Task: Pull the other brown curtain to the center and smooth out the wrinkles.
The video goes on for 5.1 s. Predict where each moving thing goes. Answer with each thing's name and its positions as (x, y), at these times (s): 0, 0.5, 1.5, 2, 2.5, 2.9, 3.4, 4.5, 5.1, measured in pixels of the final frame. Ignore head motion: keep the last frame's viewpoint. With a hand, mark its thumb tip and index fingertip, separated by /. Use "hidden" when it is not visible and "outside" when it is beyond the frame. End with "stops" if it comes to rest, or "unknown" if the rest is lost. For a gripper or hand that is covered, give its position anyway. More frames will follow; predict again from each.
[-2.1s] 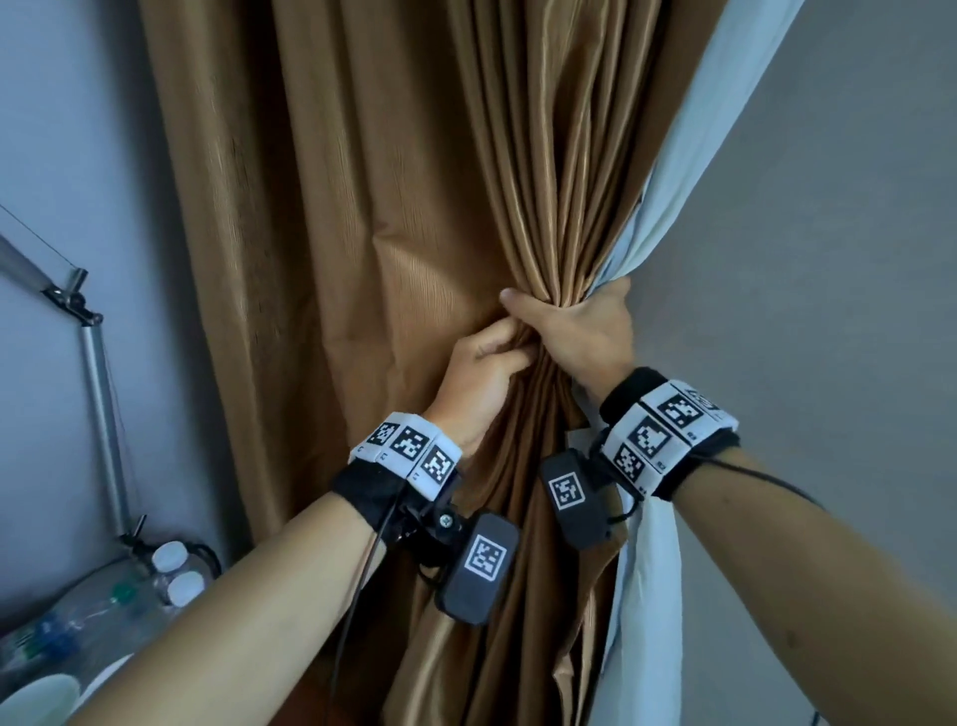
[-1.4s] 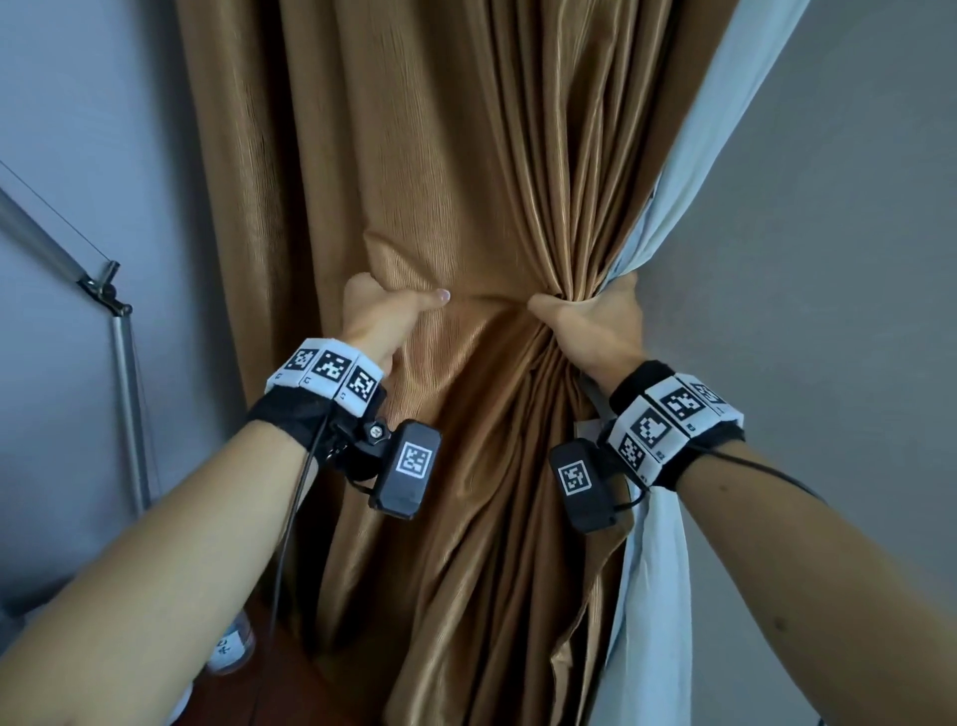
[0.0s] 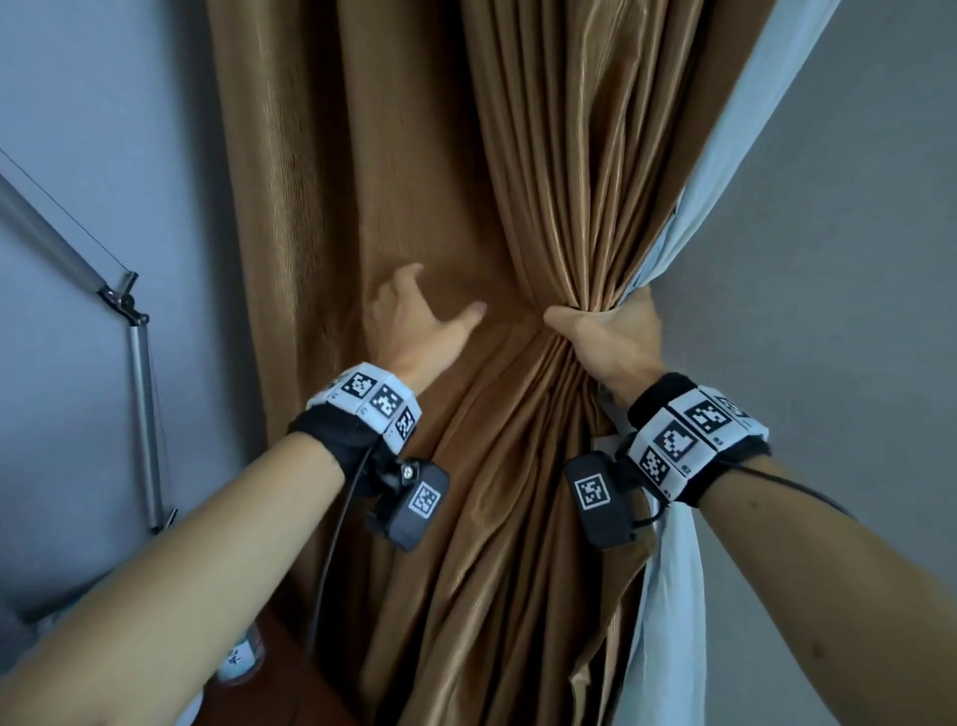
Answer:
left hand: (485, 305)/(426, 269) (519, 294)/(473, 293) (617, 398)/(563, 331) (388, 262)/(316, 298) (464, 237)/(481, 265) (476, 288)/(479, 290) (477, 329)/(454, 288) (541, 405)/(524, 334) (471, 283)/(470, 292)
right hand: (551, 303)/(616, 287) (541, 305)/(601, 289) (521, 302)/(600, 294) (542, 302)/(607, 283) (531, 307)/(590, 287) (538, 300)/(604, 284) (531, 304)/(597, 288) (503, 312)/(585, 282) (528, 307)/(596, 286)

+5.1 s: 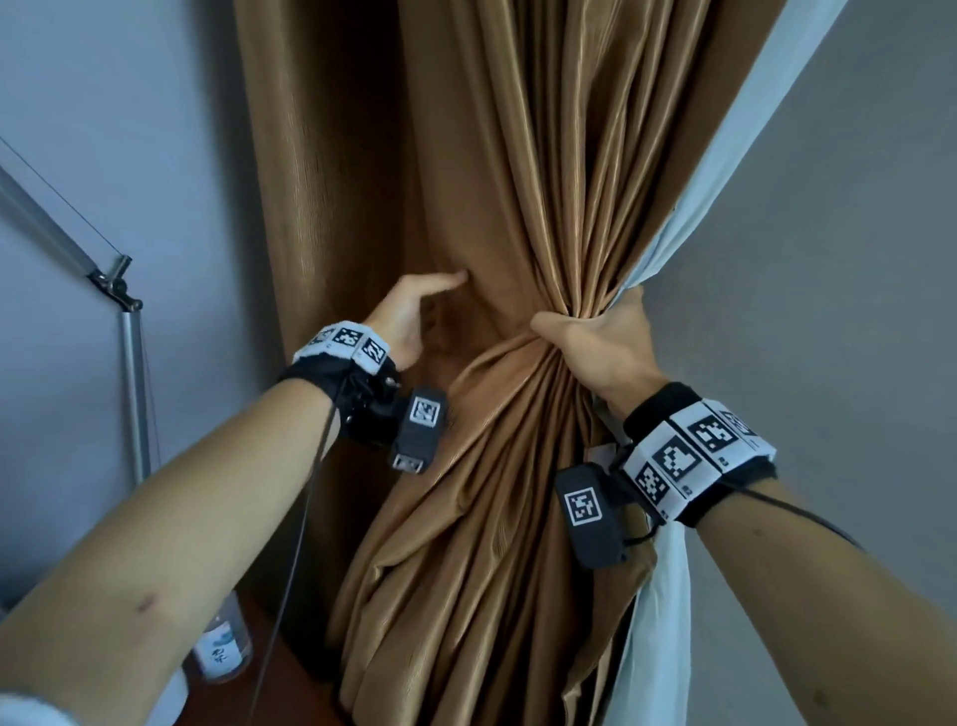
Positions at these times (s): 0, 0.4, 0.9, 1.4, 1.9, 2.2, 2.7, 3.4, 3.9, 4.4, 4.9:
brown curtain with white sheer layer: (546, 292) (553, 287) (535, 286) (534, 284) (521, 288) (519, 288) (518, 293) (545, 293) (547, 285) (540, 285) (560, 281)
left hand: (477, 280)/(476, 289) (486, 276)/(506, 260) (479, 265)/(471, 299) (519, 298)/(505, 292) (589, 448)/(533, 336) (471, 333)/(464, 330) (428, 267)/(412, 274) (489, 276)/(494, 290) (535, 341)/(549, 331) (423, 259)/(432, 289) (431, 219)/(462, 258)
right hand: (537, 309)/(609, 288) (539, 320)/(594, 289) (534, 300)/(603, 282) (514, 309)/(585, 287) (514, 311)/(595, 294) (534, 308)/(609, 285) (526, 307)/(593, 284) (525, 310)/(588, 282) (500, 295)/(590, 278) (520, 288)/(606, 279) (523, 297)/(589, 266)

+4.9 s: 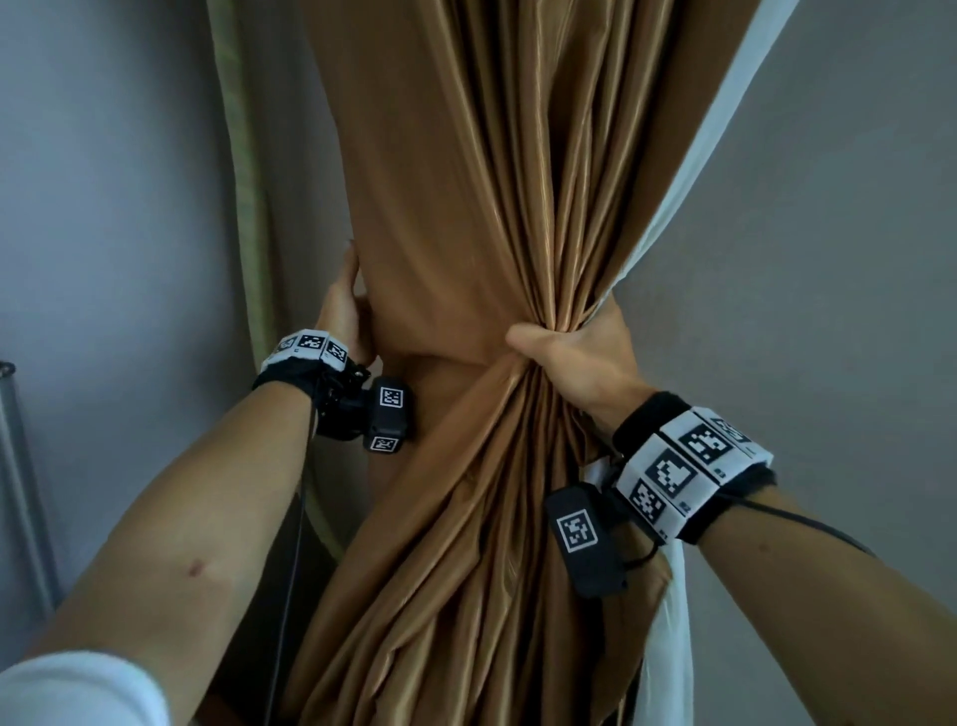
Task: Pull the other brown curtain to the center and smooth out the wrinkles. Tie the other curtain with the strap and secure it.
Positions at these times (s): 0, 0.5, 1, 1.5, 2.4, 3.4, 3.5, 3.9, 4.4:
brown curtain with white sheer layer: (531, 299) (516, 304) (486, 306) (513, 306) (487, 330) (467, 341) (462, 337) (461, 332) (454, 339)
brown fabric tieback strap: (628, 617) (628, 617) (628, 617) (628, 617) (628, 617) (559, 637) (557, 630) (585, 614) (604, 500)
right hand: (496, 327)/(561, 281) (486, 323)/(558, 289) (471, 322)/(555, 301) (502, 326)/(587, 306) (509, 339)/(467, 341) (496, 550)/(535, 481) (507, 557)/(531, 474) (578, 498)/(560, 472) (595, 463)/(556, 455)

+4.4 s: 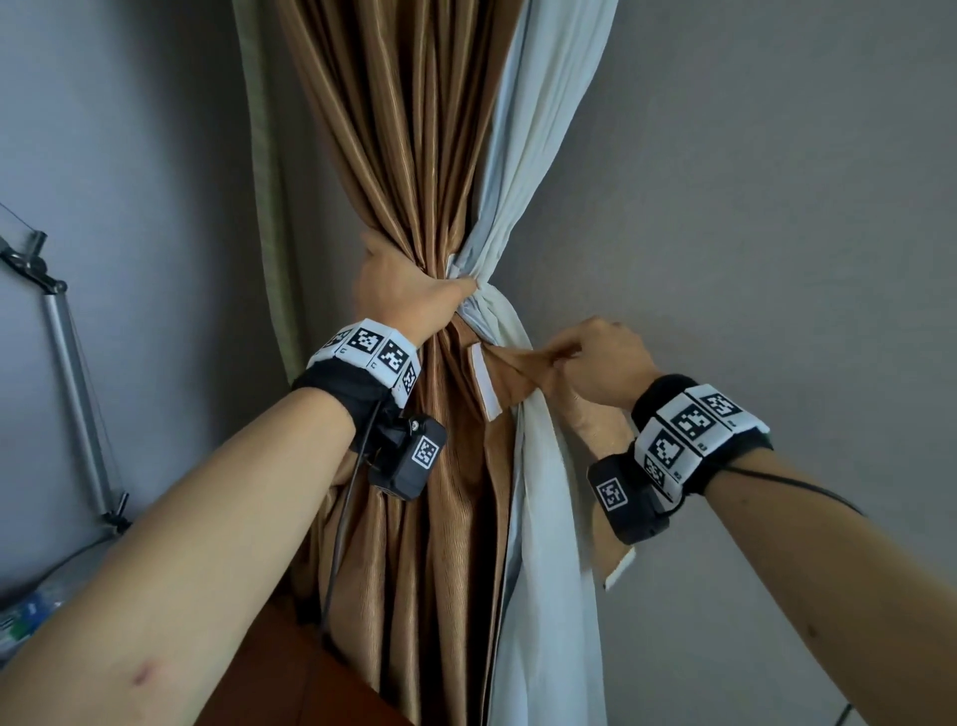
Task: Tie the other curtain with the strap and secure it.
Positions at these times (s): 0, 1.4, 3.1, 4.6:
brown curtain with white sheer layer: (446, 254) (402, 257) (362, 280) (412, 307)
brown fabric tieback strap: (565, 386) (517, 367) (430, 390) (447, 384)
left hand: (472, 274)/(383, 240) (436, 281)/(348, 233) (416, 311)/(394, 248) (423, 388)/(416, 363)
right hand: (561, 361)/(529, 357) (540, 345)/(532, 344) (413, 287)/(415, 275) (410, 360)/(451, 304)

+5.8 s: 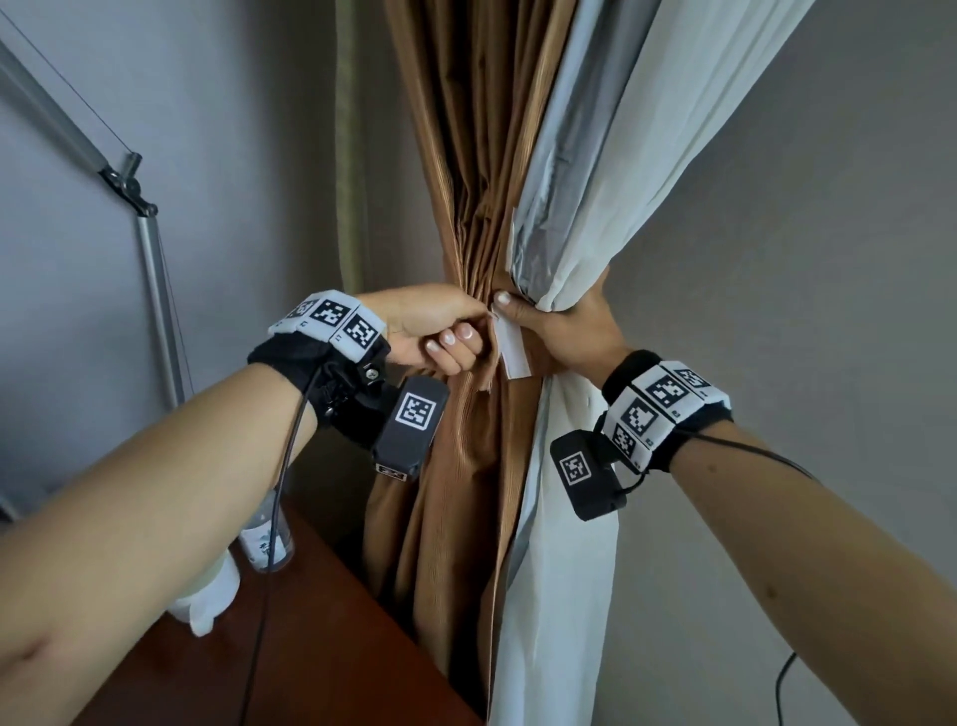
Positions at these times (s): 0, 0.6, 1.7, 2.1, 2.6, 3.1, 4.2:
brown curtain with white sheer layer: (490, 272) (501, 255) (512, 235) (519, 224) (503, 219) stops
brown fabric tieback strap: (517, 344) (524, 327) (498, 334) (504, 329) (504, 317) (492, 314) (495, 317)
left hand: (482, 330)/(495, 339) (487, 316)/(500, 315) (524, 309)/(485, 302) (514, 302)/(490, 294) (497, 280)/(486, 293) (492, 286)/(477, 301) (516, 278)/(483, 291)
right hand: (486, 284)/(531, 260) (522, 297)/(571, 307) (503, 352)/(535, 346) (508, 353)/(518, 349) (532, 341)/(522, 301) (512, 317)/(501, 322) (494, 336)/(513, 342)

